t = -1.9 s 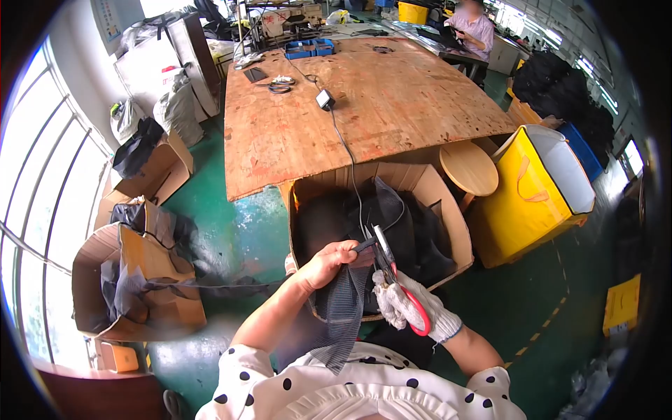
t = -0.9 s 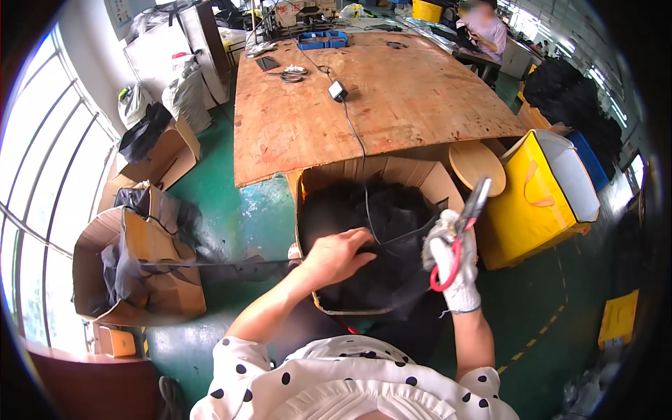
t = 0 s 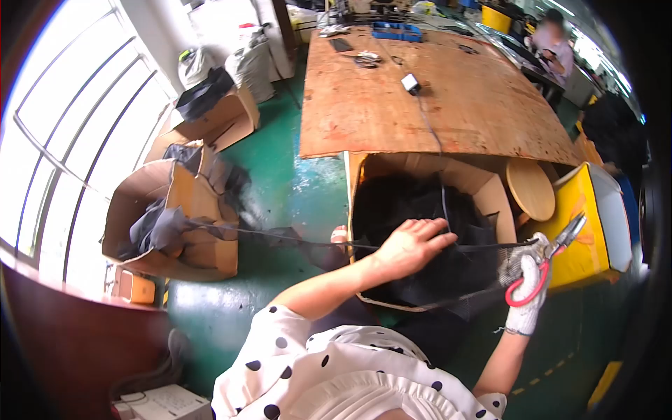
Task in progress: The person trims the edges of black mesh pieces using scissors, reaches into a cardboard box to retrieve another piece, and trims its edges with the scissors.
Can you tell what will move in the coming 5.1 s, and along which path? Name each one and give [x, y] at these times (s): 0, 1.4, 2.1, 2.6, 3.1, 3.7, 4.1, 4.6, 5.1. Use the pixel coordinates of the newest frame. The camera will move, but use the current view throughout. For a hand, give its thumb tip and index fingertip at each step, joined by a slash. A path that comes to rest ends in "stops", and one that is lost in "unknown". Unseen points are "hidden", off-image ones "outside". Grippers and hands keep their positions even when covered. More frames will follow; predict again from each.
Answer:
red-handled scissors: [546, 258] [500, 274] [529, 263] [535, 240] [536, 236] [518, 311] [472, 291] [472, 273] [473, 269]
long black mesh strip: [452, 268] [426, 250] [453, 265] [442, 262] [398, 281] [435, 269] [422, 269] [424, 272] [424, 260]
left hand: [436, 253]/[452, 236] [440, 204]/[451, 232] [445, 223]/[451, 250] [417, 243]/[414, 234] [423, 231]/[435, 247] [460, 210]/[470, 223] [447, 213]/[458, 225] [449, 221]/[454, 235] [447, 215]/[446, 231]
right hand: [528, 260]/[533, 238] [467, 277]/[494, 270] [532, 244]/[531, 250] [519, 242]/[523, 227] [513, 247]/[522, 223] [524, 286]/[516, 281] [471, 284]/[457, 289] [471, 268]/[456, 275] [476, 262]/[466, 267]

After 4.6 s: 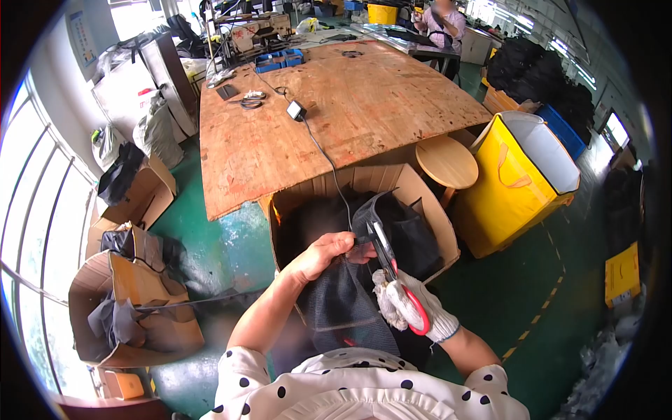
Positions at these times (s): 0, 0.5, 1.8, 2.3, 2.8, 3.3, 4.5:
red-handled scissors: [395, 276] [395, 272] [404, 259] [400, 265] [401, 265] [409, 248] [445, 213]
long black mesh strip: [344, 294] [341, 283] [351, 283] [342, 293] [338, 297] [329, 300] [325, 293]
left hand: [350, 239]/[362, 248] [347, 234]/[354, 247] [365, 250]/[367, 250] [311, 194]/[316, 196] [168, 239]/[164, 216] [257, 272]/[258, 256] [321, 263]/[331, 270]
right hand: [392, 272]/[380, 284] [395, 265]/[386, 273] [380, 274]/[387, 250] [393, 254]/[393, 266] [393, 252]/[392, 263] [389, 266]/[388, 240] [419, 218]/[425, 202]

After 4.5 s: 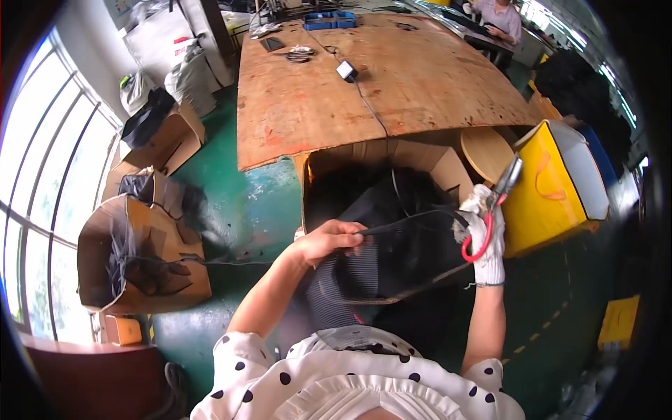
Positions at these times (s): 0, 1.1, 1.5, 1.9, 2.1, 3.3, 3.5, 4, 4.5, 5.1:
red-handled scissors: [492, 208] [415, 290] [416, 278] [416, 261] [429, 246] [543, 215] [555, 226] [505, 221] [526, 273] [425, 278]
long black mesh strip: [357, 268] [352, 277] [355, 280] [357, 272] [367, 264] [511, 259] [524, 259] [366, 263] [357, 264] [364, 275]
left hand: [362, 235]/[368, 244] [368, 234]/[389, 230] [370, 241]/[385, 243] [374, 230]/[391, 231] [382, 223]/[396, 221] [494, 254]/[480, 247] [522, 293]/[514, 285] [373, 228]/[378, 240] [362, 208]/[378, 210] [378, 223]/[390, 220]
right hand: [467, 207]/[475, 192] [414, 281]/[403, 293] [414, 271]/[402, 286] [416, 259]/[404, 272] [427, 245]/[418, 258] [532, 212]/[522, 208] [540, 217]/[528, 221] [508, 210]/[503, 201] [523, 257]/[514, 255] [425, 273]/[409, 285]

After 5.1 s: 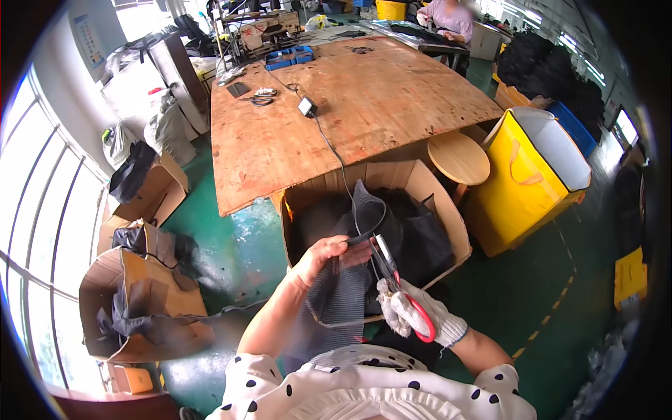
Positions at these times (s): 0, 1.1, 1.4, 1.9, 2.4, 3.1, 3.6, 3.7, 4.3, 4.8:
red-handled scissors: [398, 288] [442, 235] [464, 221] [506, 216] [488, 219] [406, 289] [398, 274] [398, 270] [446, 229] [485, 213]
long black mesh strip: [340, 294] [374, 274] [373, 284] [406, 285] [354, 293] [339, 292] [349, 299] [349, 295] [382, 273] [378, 278]
left hand: [343, 245]/[358, 241] [357, 247]/[360, 243] [344, 287]/[344, 267] [421, 235]/[421, 252] [356, 236]/[374, 240] [341, 236]/[355, 241] [355, 247]/[365, 251] [356, 243]/[365, 250] [362, 260]/[362, 241] [358, 273]/[359, 263]
right hand: [395, 283]/[385, 296] [429, 226]/[430, 226] [439, 234]/[446, 209] [486, 216]/[491, 199] [470, 218]/[476, 208] [405, 282]/[388, 298] [394, 279]/[386, 286] [397, 270]/[388, 281] [434, 238]/[428, 215] [465, 218]/[472, 196]

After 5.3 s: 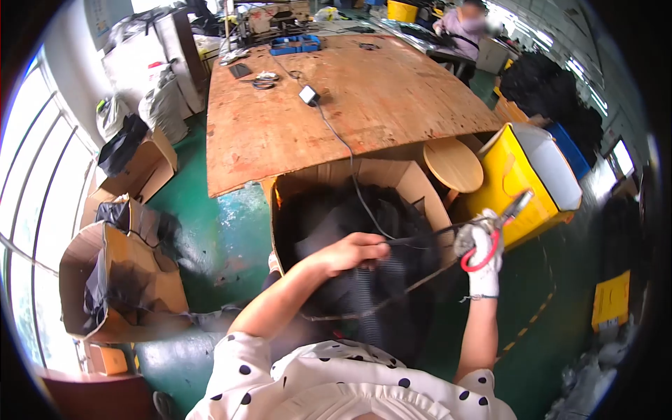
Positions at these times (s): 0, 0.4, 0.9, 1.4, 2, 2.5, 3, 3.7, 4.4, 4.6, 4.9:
red-handled scissors: [498, 229] [466, 219] [406, 283] [388, 276] [388, 268] [405, 248] [463, 216] [474, 240] [468, 236] [461, 242] [455, 236]
long black mesh strip: [380, 281] [345, 293] [343, 285] [342, 289] [345, 288] [349, 273] [370, 257] [389, 251] [375, 266] [385, 265] [366, 275]
left hand: [387, 246]/[390, 258] [338, 238]/[345, 247] [336, 229]/[348, 236] [343, 240]/[359, 246] [347, 237]/[349, 249] [353, 234]/[365, 225] [336, 271]/[338, 244] [375, 224]/[380, 220] [335, 255]/[352, 250] [337, 248]/[350, 247] [342, 266]/[355, 269]
right hand: [484, 225]/[484, 218] [457, 215]/[453, 213] [405, 277]/[390, 287] [384, 277]/[373, 287] [384, 270]/[372, 278] [392, 257]/[387, 246] [441, 224]/[454, 195] [478, 215]/[475, 225] [453, 218]/[447, 230] [449, 224]/[440, 231] [442, 226]/[437, 227]

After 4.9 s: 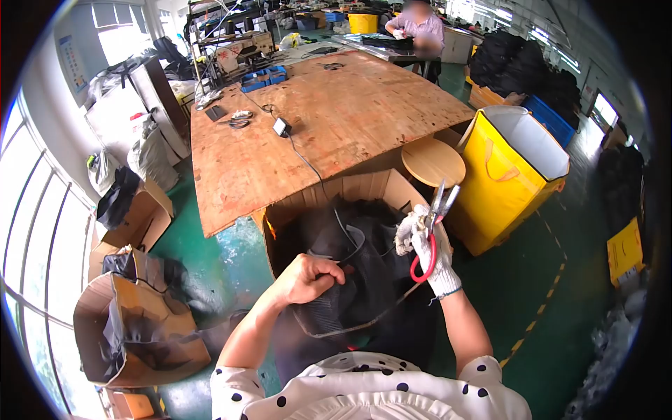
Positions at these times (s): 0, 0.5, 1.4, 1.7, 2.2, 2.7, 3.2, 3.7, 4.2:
red-handled scissors: [432, 231] [408, 240] [452, 211] [454, 209] [495, 245] [386, 292] [374, 285] [379, 267] [373, 280]
long black mesh strip: [352, 283] [357, 289] [361, 280] [320, 299] [306, 299] [310, 300] [320, 295] [325, 290] [325, 296]
left hand: [328, 279]/[340, 280] [327, 280]/[338, 283] [337, 287]/[338, 280] [328, 275]/[350, 271] [310, 254]/[328, 247] [311, 259]/[329, 252] [319, 267]/[342, 259] [321, 258]/[343, 244] [327, 266]/[346, 252]
right hand: [414, 225]/[413, 227] [400, 244]/[384, 226] [443, 198]/[445, 205] [450, 195]/[448, 201] [494, 232]/[485, 227] [383, 285]/[371, 304] [368, 284]/[363, 295] [377, 271]/[368, 283] [367, 278]/[361, 288]

